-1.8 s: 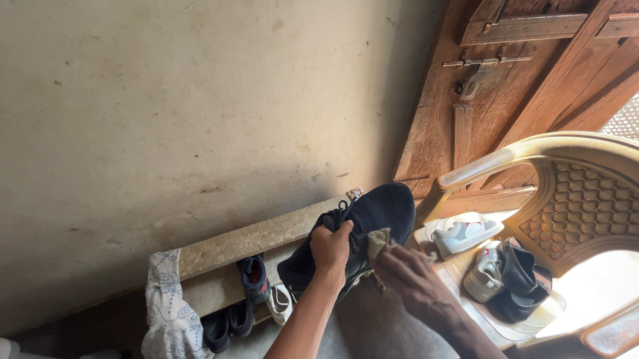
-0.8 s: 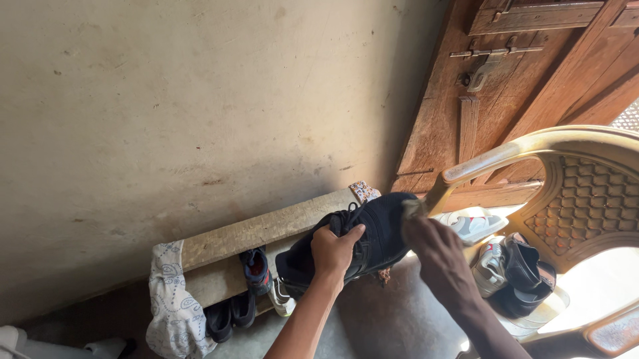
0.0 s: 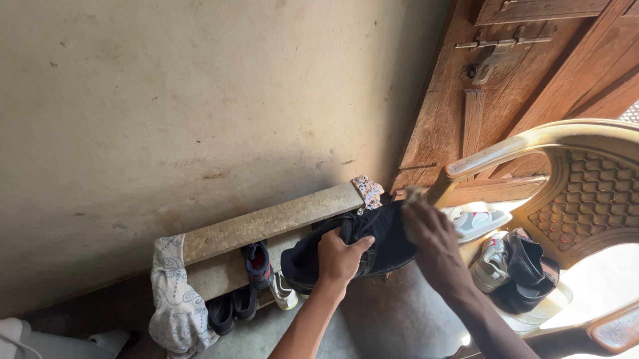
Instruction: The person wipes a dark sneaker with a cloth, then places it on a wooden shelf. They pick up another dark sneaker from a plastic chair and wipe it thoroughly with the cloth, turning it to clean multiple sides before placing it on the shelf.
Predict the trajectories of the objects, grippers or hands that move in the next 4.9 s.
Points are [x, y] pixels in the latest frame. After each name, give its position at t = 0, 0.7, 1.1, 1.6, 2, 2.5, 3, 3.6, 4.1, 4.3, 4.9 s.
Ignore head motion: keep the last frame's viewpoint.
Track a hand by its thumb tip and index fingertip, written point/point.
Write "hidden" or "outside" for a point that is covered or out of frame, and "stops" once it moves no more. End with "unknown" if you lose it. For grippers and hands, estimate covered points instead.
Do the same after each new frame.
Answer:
black sneaker with red heel: [357, 244] [354, 250] [355, 253] [359, 253] [364, 258] [363, 258] [359, 259] [351, 253] [354, 250] [354, 258] [352, 249]
beige wiping cloth: [412, 202] [397, 226] [402, 230] [402, 243] [391, 248] [376, 237] [379, 246] [401, 265] [413, 261] [409, 265] [407, 255]
left hand: [373, 239]/[368, 239] [375, 251]/[365, 245] [371, 258]/[362, 256] [364, 268]/[362, 270] [361, 283]/[362, 282] [361, 288]/[367, 286] [353, 281]/[364, 278] [341, 273]/[342, 271] [359, 266]/[354, 256] [352, 240]/[351, 255] [349, 244]/[342, 243]
right hand: [427, 237]/[406, 204] [410, 248]/[390, 212] [414, 247]/[390, 217] [414, 259]/[391, 232] [402, 264]/[377, 239] [385, 262]/[362, 227] [394, 264]/[365, 238] [403, 284]/[391, 254] [402, 285]/[408, 248] [401, 285]/[405, 253] [394, 269]/[403, 245]

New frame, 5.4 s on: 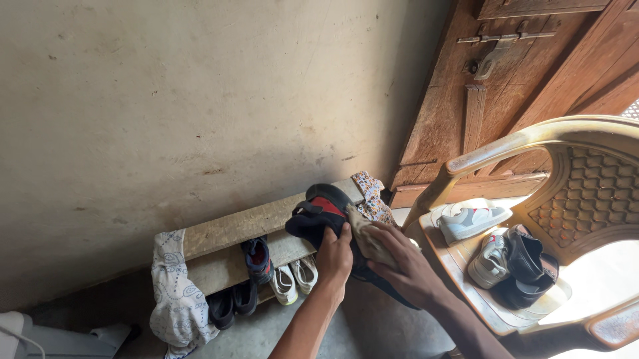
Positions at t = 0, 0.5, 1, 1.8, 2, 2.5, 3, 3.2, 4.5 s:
black sneaker with red heel: [352, 242] [362, 242] [367, 245] [362, 238] [366, 243] [353, 226] [348, 227] [347, 229] [350, 234]
beige wiping cloth: [367, 237] [379, 233] [388, 236] [392, 255] [391, 231] [422, 242] [368, 216] [374, 242] [382, 248]
left hand: [345, 223]/[338, 220] [358, 223]/[352, 219] [395, 245]/[363, 223] [369, 245]/[352, 219] [378, 248]/[362, 218] [361, 228]/[343, 208] [357, 223]/[342, 208] [351, 222]/[335, 211] [353, 235]/[335, 216]
right hand: [370, 265]/[369, 229] [375, 260]/[375, 228] [385, 254]/[385, 227] [399, 274]/[385, 244] [389, 251]/[390, 217] [424, 251]/[422, 218] [365, 269]/[362, 206] [390, 279]/[361, 231] [393, 262]/[375, 243]

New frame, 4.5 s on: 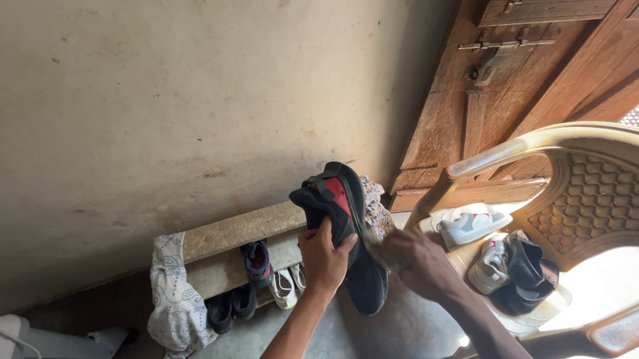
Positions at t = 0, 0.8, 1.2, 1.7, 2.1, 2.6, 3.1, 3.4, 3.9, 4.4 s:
black sneaker with red heel: [352, 236] [357, 242] [360, 240] [360, 239] [358, 257] [365, 259] [361, 262] [354, 260] [360, 262] [364, 263]
beige wiping cloth: [384, 250] [356, 199] [403, 205] [422, 230] [406, 243] [379, 213] [370, 234] [380, 250] [381, 241] [374, 233]
left hand: [355, 237]/[337, 218] [364, 247]/[353, 227] [357, 257]/[354, 240] [343, 263]/[352, 250] [344, 221]/[351, 236] [354, 224]/[356, 233] [333, 212]/[340, 212] [328, 214]/[333, 210] [331, 216]/[348, 230] [336, 212]/[355, 233]
right hand: [395, 265]/[377, 245] [383, 231]/[353, 199] [400, 226]/[402, 198] [405, 225]/[411, 218] [391, 240]/[402, 229] [370, 240]/[375, 204] [379, 257]/[362, 240] [393, 274]/[374, 270] [387, 256]/[366, 233] [388, 247]/[369, 222]

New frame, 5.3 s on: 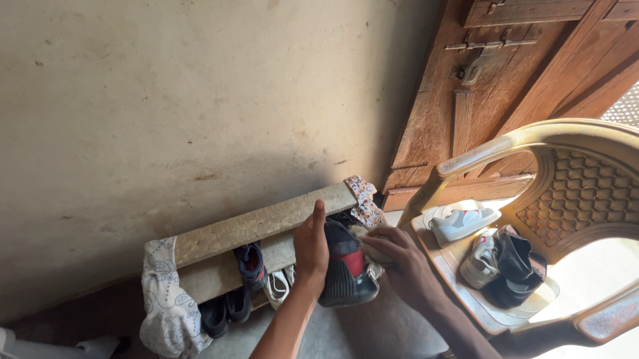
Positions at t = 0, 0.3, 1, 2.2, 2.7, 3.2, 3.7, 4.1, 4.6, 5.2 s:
beige wiping cloth: [373, 248] [350, 232] [369, 245] [358, 252] [371, 253] [380, 244] [368, 233] [361, 234] [364, 235] [402, 252]
left hand: [317, 205]/[334, 228] [323, 202]/[340, 219] [310, 200]/[326, 216] [316, 201]/[314, 233] [311, 201]/[310, 230] [307, 202]/[313, 223] [329, 216]/[315, 240] [326, 223]/[313, 245] [323, 227]/[311, 246] [321, 227]/[308, 247]
right hand: [384, 263]/[361, 236] [365, 259]/[346, 235] [376, 267]/[356, 248] [376, 277]/[354, 258] [374, 263]/[360, 252] [386, 252]/[369, 236] [363, 245]/[361, 226] [369, 248]/[364, 235] [369, 250]/[364, 235] [402, 238]/[408, 237]

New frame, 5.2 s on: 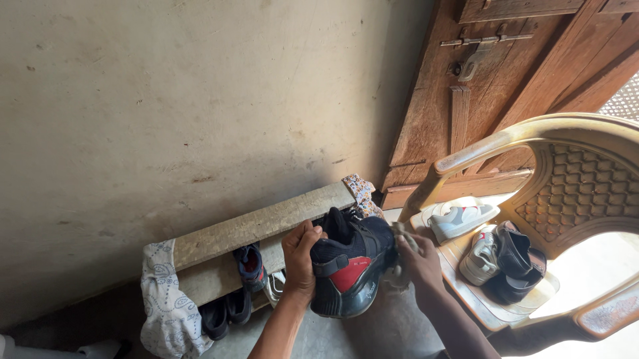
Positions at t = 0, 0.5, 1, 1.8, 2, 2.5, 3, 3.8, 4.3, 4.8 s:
black sneaker with red heel: [352, 260] [361, 259] [367, 258] [363, 243] [361, 244] [353, 245] [355, 246] [358, 246] [356, 243] [356, 241]
beige wiping cloth: [401, 251] [407, 273] [409, 273] [422, 254] [402, 232] [417, 226] [401, 221] [404, 224] [383, 231] [393, 225]
left hand: [320, 227]/[307, 247] [335, 240]/[326, 250] [334, 253]/[334, 259] [368, 247]/[353, 244] [364, 246]/[351, 230] [352, 246]/[340, 225] [354, 246]/[343, 224] [357, 252]/[347, 231] [359, 248]/[351, 226] [356, 255]/[353, 236]
right hand: [401, 238]/[408, 236] [403, 246]/[397, 254] [412, 240]/[407, 248] [435, 221]/[454, 229] [410, 213]/[407, 203] [423, 237]/[423, 210] [413, 236]/[400, 224] [387, 262]/[395, 203] [391, 246]/[382, 217] [402, 240]/[388, 211]

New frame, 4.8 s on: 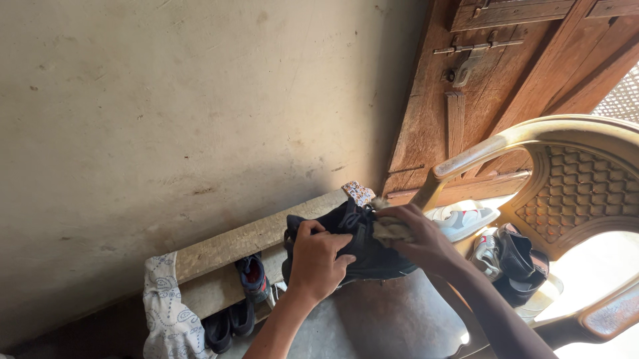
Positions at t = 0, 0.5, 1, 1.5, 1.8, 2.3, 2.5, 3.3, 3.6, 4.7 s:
black sneaker with red heel: [354, 245] [347, 238] [341, 235] [336, 234] [341, 234] [341, 237] [338, 239] [339, 243] stops
beige wiping cloth: [390, 229] [383, 219] [384, 222] [390, 217] [395, 218] [387, 224] [373, 222] [390, 221] [394, 227] [382, 225]
left hand: [355, 259]/[352, 241] [347, 247]/[344, 234] [334, 249]/[334, 235] [330, 243]/[326, 225] [331, 245]/[326, 225] [334, 248]/[328, 227] [335, 247]/[329, 227] [331, 252]/[322, 230] [328, 254]/[319, 232] [330, 258]/[324, 232]
right hand: [400, 244]/[384, 215] [392, 236]/[379, 216] [390, 249]/[373, 231] [403, 245]/[385, 223] [402, 228]/[401, 187] [390, 229]/[395, 185] [369, 266]/[362, 220] [396, 239]/[371, 224] [403, 244]/[377, 225] [385, 238]/[372, 231]

